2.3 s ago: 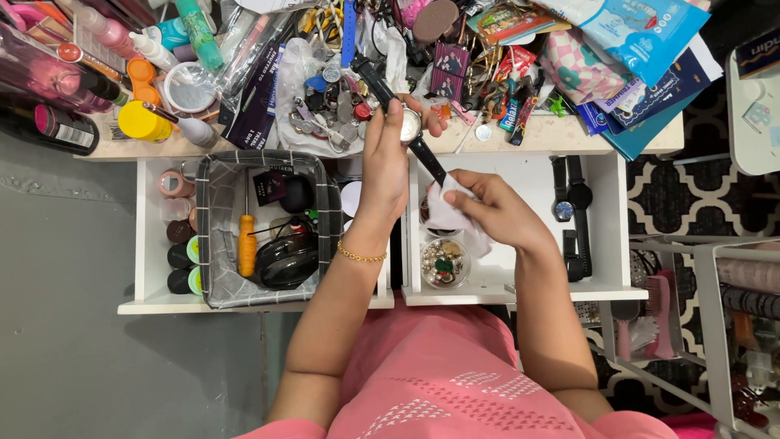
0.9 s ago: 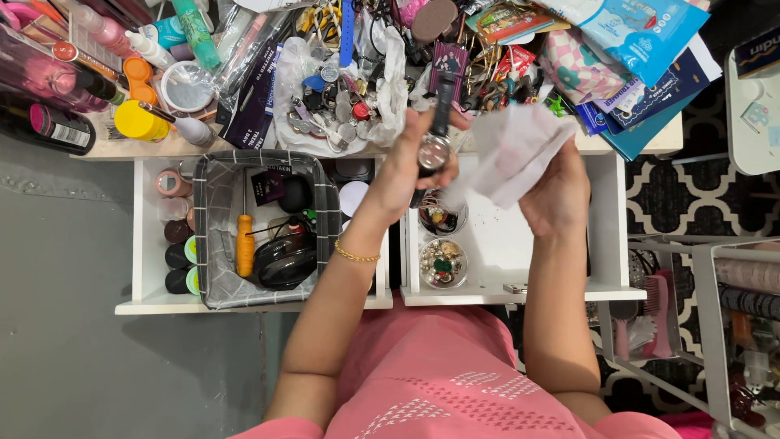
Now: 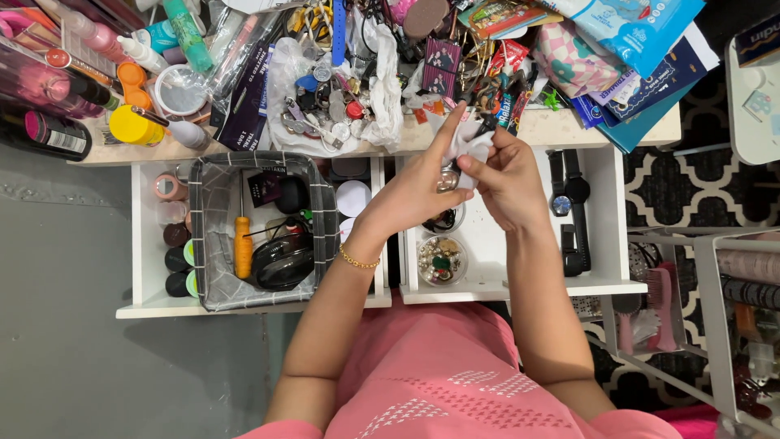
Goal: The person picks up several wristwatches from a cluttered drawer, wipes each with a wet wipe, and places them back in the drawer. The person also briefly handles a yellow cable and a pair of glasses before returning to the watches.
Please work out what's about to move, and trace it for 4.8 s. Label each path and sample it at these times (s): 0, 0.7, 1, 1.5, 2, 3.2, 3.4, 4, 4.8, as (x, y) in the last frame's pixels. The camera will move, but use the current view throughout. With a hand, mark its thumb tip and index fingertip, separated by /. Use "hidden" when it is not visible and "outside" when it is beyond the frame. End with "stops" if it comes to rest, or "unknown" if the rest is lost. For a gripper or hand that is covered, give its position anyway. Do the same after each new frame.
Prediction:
black-strap wristwatch with silver case: (448, 177) (451, 180) (446, 175) (450, 179) (456, 167) (448, 181) (465, 175) (535, 202) (547, 198)
white wet wipe: (469, 146) (483, 151) (471, 154) (458, 147) (480, 145) (486, 174) (519, 187) (649, 260) (644, 253)
left hand: (475, 203)/(466, 100) (483, 195)/(472, 108) (482, 191)/(468, 100) (473, 193)/(482, 119) (472, 168)/(478, 125) (459, 165)/(475, 162) (462, 170)/(486, 139) (543, 213)/(550, 185) (559, 206)/(551, 184)
right hand: (459, 156)/(468, 140) (491, 127)/(484, 139) (466, 153)/(471, 148) (469, 151)/(482, 150) (509, 134)/(494, 119) (503, 173)/(512, 113) (540, 168)/(537, 131) (706, 220)/(686, 207) (678, 209)/(655, 199)

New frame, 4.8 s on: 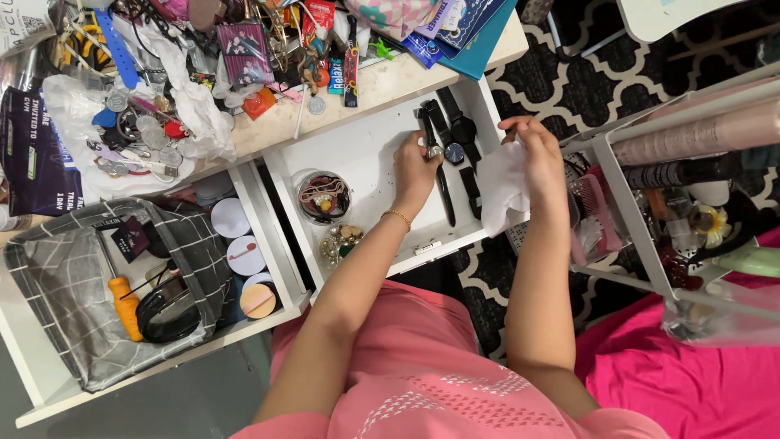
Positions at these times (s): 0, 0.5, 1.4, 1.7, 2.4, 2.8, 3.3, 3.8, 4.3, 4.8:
white wet wipe: (503, 185) (513, 187) (301, 146) (190, 159) (7, 144) outside hidden hidden hidden hidden
coiled yellow cable: (83, 49) (83, 49) (83, 49) (83, 49) (83, 49) (83, 49) (83, 49) (83, 49) (85, 52) (54, 26)
left hand: (439, 158)/(424, 137) (437, 154)/(417, 131) (301, 154)/(282, 120) (162, 137)/(169, 136) outside outside (45, 136)/(31, 103) (32, 128)/(11, 115) (38, 130)/(26, 112) (39, 129)/(24, 103)
right hand: (518, 130)/(497, 127) (538, 130)/(515, 126) (319, 123)/(316, 101) (207, 150)/(196, 133) (48, 118)/(3, 96) (51, 94)/(22, 71) (1, 82)/outside (15, 70)/(7, 63) (23, 56)/outside outside

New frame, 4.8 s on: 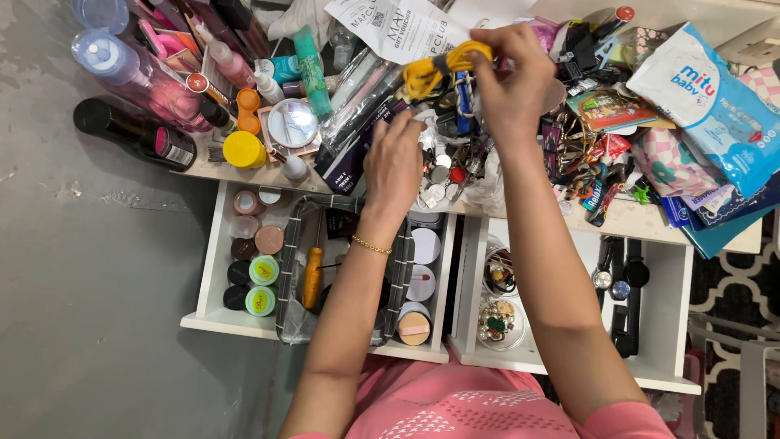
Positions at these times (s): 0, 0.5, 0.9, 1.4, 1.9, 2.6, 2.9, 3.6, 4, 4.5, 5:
white wet wipe: hidden (484, 204) (526, 262) (623, 284) (569, 255) (551, 270) (589, 290) (702, 332) (710, 332) (642, 313) (570, 248)
coiled yellow cable: (444, 67) (485, 135) (508, 178) (521, 204) (543, 219) (540, 221) (539, 218) (592, 306) (604, 321) stops
left hand: (416, 143)/(422, 123) (519, 153)/(511, 130) (535, 198)/(530, 180) (549, 221)/(550, 215) (564, 243)/(566, 218) (569, 244)/(560, 218) (556, 231)/(552, 214) (604, 316)/(589, 302) (617, 331)/(599, 313) (624, 285)/(602, 286) (511, 187)/(512, 184)
right hand: (474, 52)/(470, 37) (523, 163)/(523, 167) (496, 273)/(526, 243) (681, 290)/(661, 288) (549, 260)/(571, 264) (539, 266)/(560, 257) (603, 261)/(588, 271) (728, 313)/(714, 324) (745, 314)/(712, 323) (644, 286)/(639, 294) (564, 190)/(544, 203)

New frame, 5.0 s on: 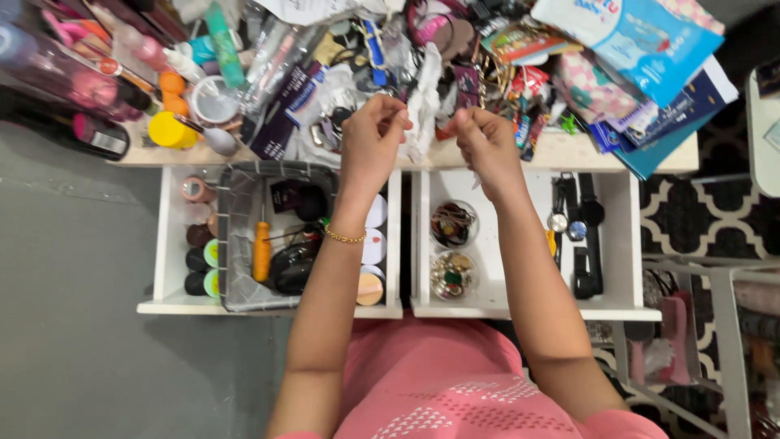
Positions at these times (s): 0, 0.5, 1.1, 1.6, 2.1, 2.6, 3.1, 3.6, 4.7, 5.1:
white wet wipe: (478, 171) hidden hidden hidden hidden (487, 10) (494, 57) hidden hidden hidden
thin black looped cord: hidden (425, 14) outside outside (431, 27) outside (471, 86) (472, 209) (454, 216) (452, 224)
left hand: (404, 114)/(406, 112) (355, 47)/(358, 38) (376, 18)/(374, 5) outside (413, 6)/outside (400, 25)/(404, 17) (459, 75)/(460, 66) (465, 208)/(472, 209) (453, 242)/(448, 252) (464, 220)/(464, 223)
right hand: (459, 112)/(447, 131) (404, 11)/(426, 18) outside outside outside outside (460, 65)/(462, 32) (483, 207)/(488, 196) (462, 227)/(455, 224) (487, 176)/(485, 164)

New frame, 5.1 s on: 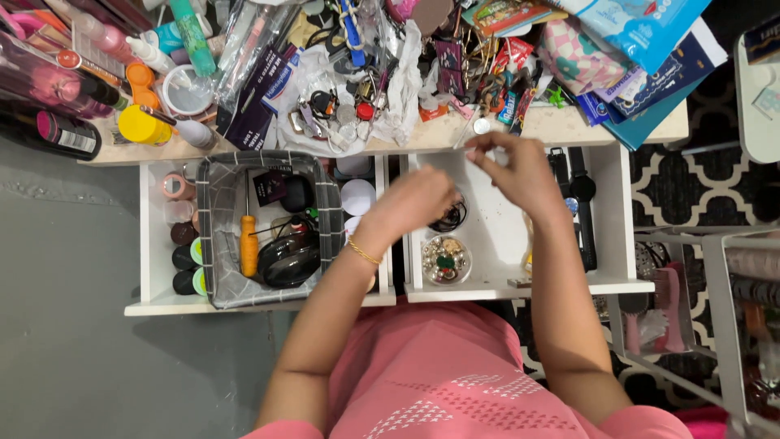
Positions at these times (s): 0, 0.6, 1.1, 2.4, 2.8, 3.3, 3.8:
white foam sheet: outside outside outside (327, 65) (274, 187) (272, 219) (239, 224)
left hand: (451, 204)/(451, 207) outside outside (331, 89)/(306, 53) (260, 187)/(255, 168) (251, 229)/(233, 207) (276, 134)/(272, 117)
right hand: (471, 157)/(469, 144) outside outside (411, 55)/(428, 76) (293, 185)/(293, 154) (284, 216)/(282, 209) (315, 111)/(319, 97)

